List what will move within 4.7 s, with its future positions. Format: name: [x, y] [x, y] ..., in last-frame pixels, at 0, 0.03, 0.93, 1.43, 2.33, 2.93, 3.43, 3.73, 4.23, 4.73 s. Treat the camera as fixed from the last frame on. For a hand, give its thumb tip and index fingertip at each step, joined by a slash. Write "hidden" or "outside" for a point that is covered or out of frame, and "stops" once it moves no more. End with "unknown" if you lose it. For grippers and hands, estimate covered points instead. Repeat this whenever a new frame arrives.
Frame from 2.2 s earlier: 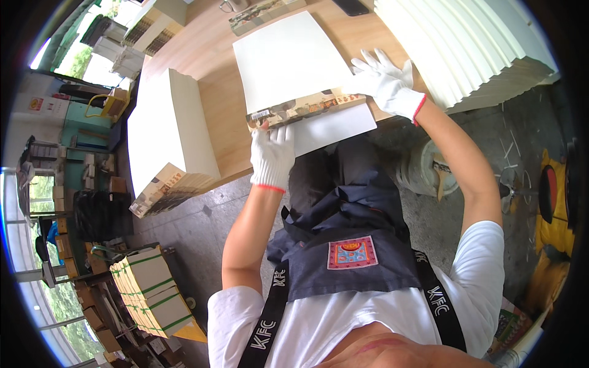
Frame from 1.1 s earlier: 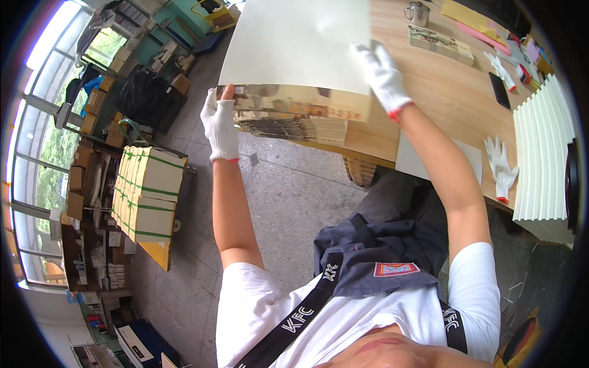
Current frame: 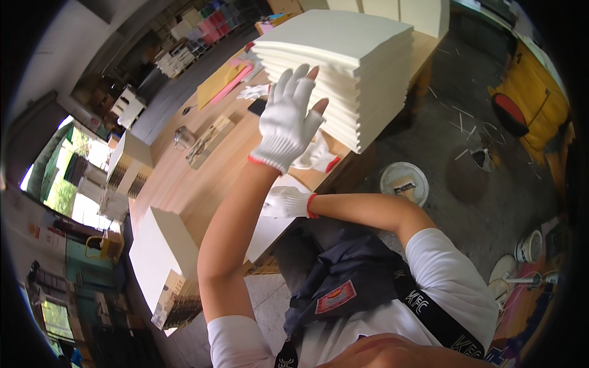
bundle of white sheets with printed underside: [336, 35] [336, 35] [344, 28] [264, 100] [257, 188] [258, 187] [258, 188] [258, 186] stops
left hand: [323, 107]/[315, 74] [335, 95]/[330, 64] [324, 25]/[334, 26] [198, 137]/[215, 131] [238, 228]/[227, 229] [262, 251]/[241, 244] [261, 251]/[242, 245] [259, 250]/[241, 244] [260, 248]/[240, 243] [299, 224]/[286, 210]
right hand: [258, 211]/[260, 205] [263, 209]/[266, 203] [307, 195]/[305, 197] [321, 133]/[313, 144] [291, 162]/[295, 148] [311, 196]/[305, 164] [309, 198]/[304, 164] [310, 198]/[305, 164] [311, 195]/[304, 163] [309, 180]/[301, 159]

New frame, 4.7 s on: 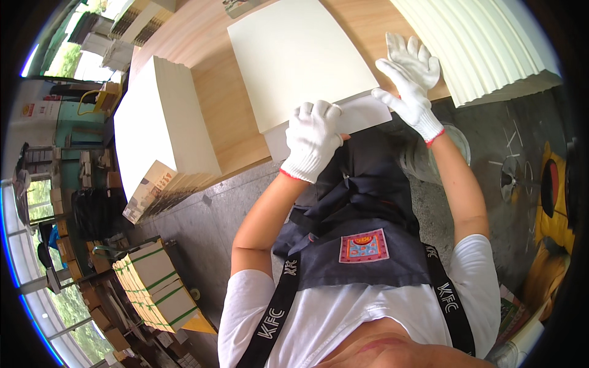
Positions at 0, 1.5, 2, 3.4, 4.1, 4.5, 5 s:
bundle of white sheets with printed underside: [299, 61] [299, 60] [296, 48] [292, 49] [298, 52] [275, 57] [131, 136]
loose white glove with red cuff: [414, 61] [414, 61] [405, 75] [392, 61] [406, 59] stops
left hand: [344, 137]/[337, 113] [282, 111]/[282, 78] [283, 104]/[331, 89] [302, 94]/[322, 83] [271, 102]/[271, 99] [249, 102]/[254, 97] [117, 209]/[116, 194]
right hand: [378, 91]/[381, 63] [355, 82]/[357, 80] [399, 63]/[397, 44] [379, 68]/[372, 50] [369, 60]/[363, 38] [322, 39]/[313, 48] [191, 63]/[188, 50]

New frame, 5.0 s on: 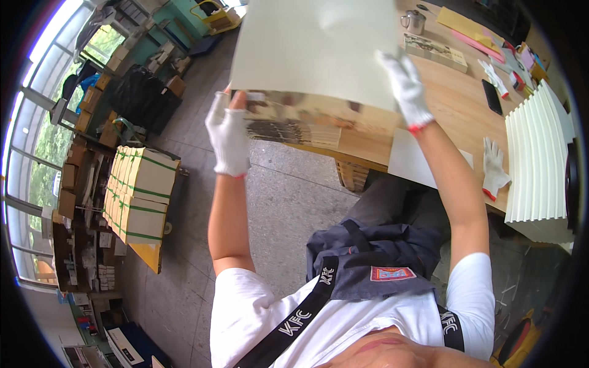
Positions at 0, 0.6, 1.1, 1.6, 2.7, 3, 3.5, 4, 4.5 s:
bundle of white sheets with printed underside: [315, 57] [296, 66] [301, 59] stops
bundle of white sheets with printed underside: [564, 152] [564, 152] [564, 152] [564, 152] [566, 157] [566, 155] [562, 149] [562, 147] [475, 113]
left hand: [242, 91]/[245, 81] [228, 104]/[232, 104] [425, 93]/[435, 53] [561, 151]/[555, 166] [563, 178]/[557, 178] [566, 183]/[557, 173] [564, 147]/[559, 155] [558, 137]/[557, 144] [431, 79]/[437, 77]
right hand: [389, 60]/[386, 49] [334, 80]/[337, 80] [391, 124]/[396, 113] [454, 195]/[451, 186] unknown

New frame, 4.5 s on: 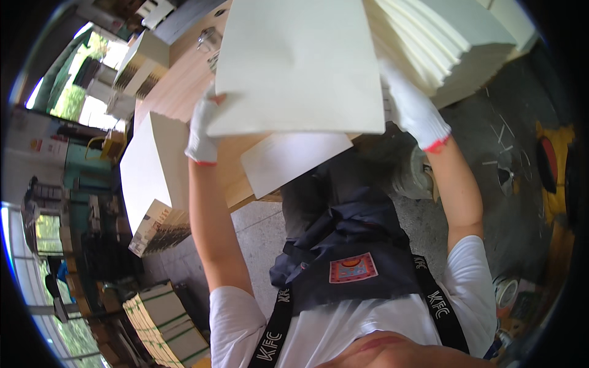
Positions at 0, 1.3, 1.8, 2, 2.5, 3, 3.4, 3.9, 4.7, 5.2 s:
bundle of white sheets with printed underside: [296, 64] [274, 111] [277, 112] [277, 113] [275, 116] [276, 115] [278, 112] stops
left hand: [218, 99]/[230, 84] [265, 185]/[243, 166] [268, 188]/[248, 172] [267, 188]/[248, 171] [265, 187]/[245, 166] stops
right hand: [376, 63]/[357, 78] [342, 145]/[344, 109] [343, 140]/[344, 102] [343, 141]/[342, 103] [341, 143]/[342, 105] [343, 142]/[343, 105] [342, 141]/[343, 105] [342, 143]/[338, 103] [344, 140]/[340, 103] [340, 144]/[342, 104]

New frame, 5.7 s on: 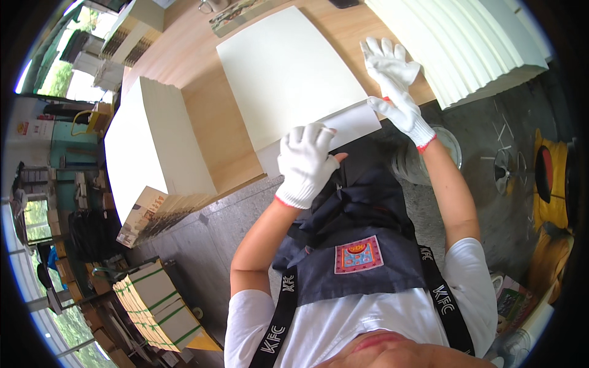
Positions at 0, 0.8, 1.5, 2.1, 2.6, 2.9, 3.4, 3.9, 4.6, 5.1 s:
bundle of white sheets with printed underside: [289, 77] [293, 72] [284, 70] [283, 72] [281, 73] [283, 73] [285, 67] [277, 61] [277, 59] [286, 65]
loose white glove with red cuff: [389, 63] [389, 63] [389, 63] [389, 63] [389, 63] [389, 63] [381, 61] [346, 122] [272, 172] [376, 86]
left hand: [340, 156]/[332, 134] [322, 130]/[316, 133] [289, 131]/[279, 133] [281, 126]/[266, 130] [280, 126]/[265, 129] [278, 128]/[269, 96] [277, 126]/[322, 109] [294, 123]/[333, 101] [331, 103]/[325, 95] [284, 125]/[333, 104]
right hand: [368, 101]/[373, 68] [375, 90]/[371, 71] [346, 102]/[347, 95] [335, 99]/[344, 90] [336, 100]/[344, 95] [334, 100]/[342, 94] [360, 69]/[358, 59] [350, 112]/[342, 112] [275, 148]/[266, 143] [386, 86]/[380, 75]

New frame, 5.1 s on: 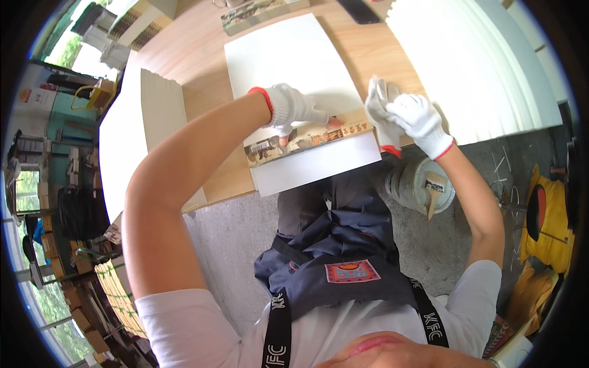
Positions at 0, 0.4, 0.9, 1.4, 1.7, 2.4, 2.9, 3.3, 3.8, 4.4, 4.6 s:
bundle of white sheets with printed underside: [293, 78] [288, 85] [290, 79] [266, 87] [166, 104] [133, 149] [118, 151] stops
bundle of white sheets: [520, 55] [520, 55] [520, 55] [520, 55] [520, 55] [520, 55] [520, 55] [520, 55] [538, 73] [517, 43] [513, 36]
loose white glove with red cuff: [382, 112] [385, 87] stops
left hand: [282, 141]/[336, 125] [323, 181]/[323, 153] [263, 131]/[263, 130] [226, 132]/[232, 131] [138, 226]/[136, 200] [116, 213]/[119, 209] [126, 178]/[89, 160] [460, 120]/[493, 85] [490, 89]/[507, 83] [500, 21]/[494, 34] [490, 13]/[492, 26]
right hand: [393, 115]/[389, 102] [407, 71]/[366, 54] [377, 62]/[356, 50] [323, 70]/[315, 69] [277, 67]/[266, 49] [154, 128]/[173, 113] [162, 168]/[176, 149] [297, 179]/[299, 163] [357, 192]/[355, 179] [513, 189]/[523, 165] [520, 166]/[526, 142]

